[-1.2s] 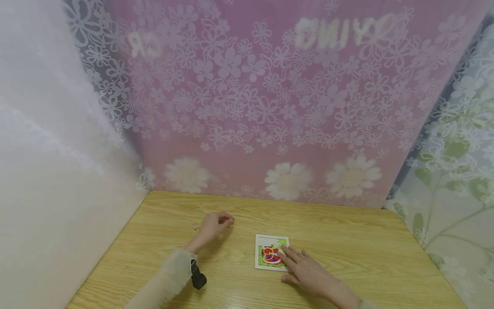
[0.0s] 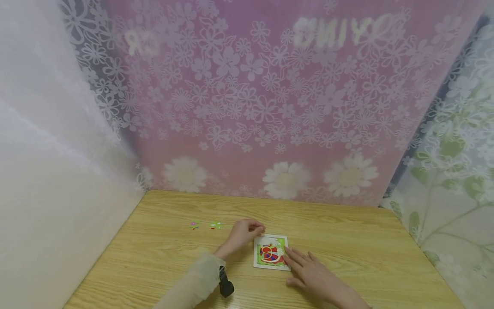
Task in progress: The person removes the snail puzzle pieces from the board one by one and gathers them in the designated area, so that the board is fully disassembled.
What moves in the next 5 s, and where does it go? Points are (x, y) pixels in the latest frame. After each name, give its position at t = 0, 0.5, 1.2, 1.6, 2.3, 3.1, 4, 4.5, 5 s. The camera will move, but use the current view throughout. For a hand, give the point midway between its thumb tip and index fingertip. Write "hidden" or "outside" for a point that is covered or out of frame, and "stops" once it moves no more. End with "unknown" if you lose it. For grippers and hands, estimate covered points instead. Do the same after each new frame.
light green corner puzzle piece: (280, 242) (280, 242) (280, 242) (280, 242) (282, 243) (282, 242) (278, 234) (267, 231) (260, 229)
left hand: (270, 228) (279, 233) (283, 238) (284, 236) (284, 237) (285, 234) (281, 228) (271, 224) (262, 223)

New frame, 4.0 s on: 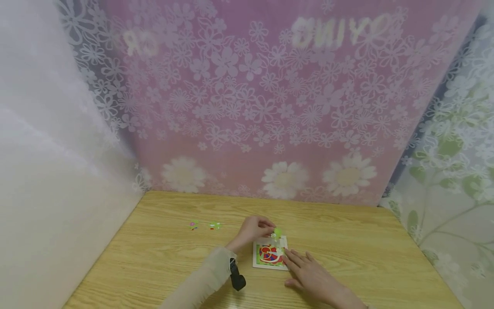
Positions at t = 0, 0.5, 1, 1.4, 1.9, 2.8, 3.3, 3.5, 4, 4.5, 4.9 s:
light green corner puzzle piece: (277, 233) (266, 230) (259, 229) (247, 223) (239, 223) (237, 227) stops
left hand: (280, 228) (270, 224) (261, 223) (250, 218) (242, 218) (241, 223) (242, 214) (246, 218) (254, 228) (264, 234) (266, 236)
right hand: (288, 268) (288, 267) (288, 268) (288, 267) (288, 267) (288, 268) (288, 267) (288, 266) (285, 264) (273, 272) (272, 274)

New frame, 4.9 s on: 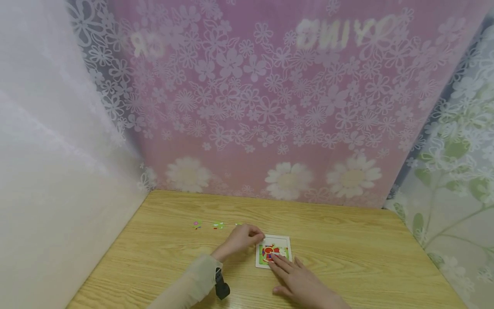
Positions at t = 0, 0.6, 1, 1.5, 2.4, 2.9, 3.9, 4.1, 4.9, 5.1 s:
red and green edge puzzle piece: (266, 251) (266, 251) (266, 251) (265, 250) (264, 246) (257, 245) (233, 241) (228, 239) (206, 239) (201, 239)
left hand: (269, 236) (268, 238) (270, 239) (272, 238) (268, 240) (259, 238) (235, 236) (231, 234) (209, 233) (205, 233)

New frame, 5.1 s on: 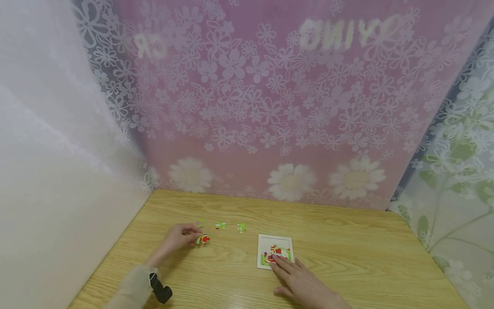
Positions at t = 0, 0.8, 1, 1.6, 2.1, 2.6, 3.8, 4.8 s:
left hand: (207, 233) (200, 233) (200, 235) (200, 236) (202, 222) (222, 221) (274, 233) (284, 238)

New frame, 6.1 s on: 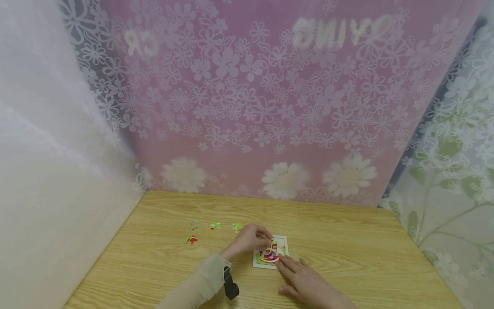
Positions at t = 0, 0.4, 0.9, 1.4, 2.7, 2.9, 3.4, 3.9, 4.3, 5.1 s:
red and purple center puzzle piece: (272, 247) (267, 243) (261, 241) (251, 242) (214, 240) stops
left hand: (277, 240) (272, 236) (266, 235) (256, 236) (219, 232) (218, 233) (218, 235) (219, 230) (227, 222) (260, 226)

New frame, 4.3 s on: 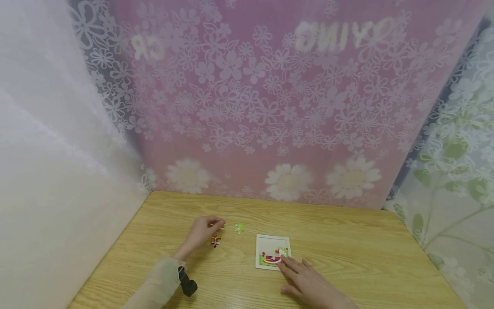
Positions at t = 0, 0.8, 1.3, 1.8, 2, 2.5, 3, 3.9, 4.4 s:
left hand: (230, 223) (263, 227) (279, 231) (286, 239) (287, 241) (288, 242) (288, 246) (289, 249) (289, 251)

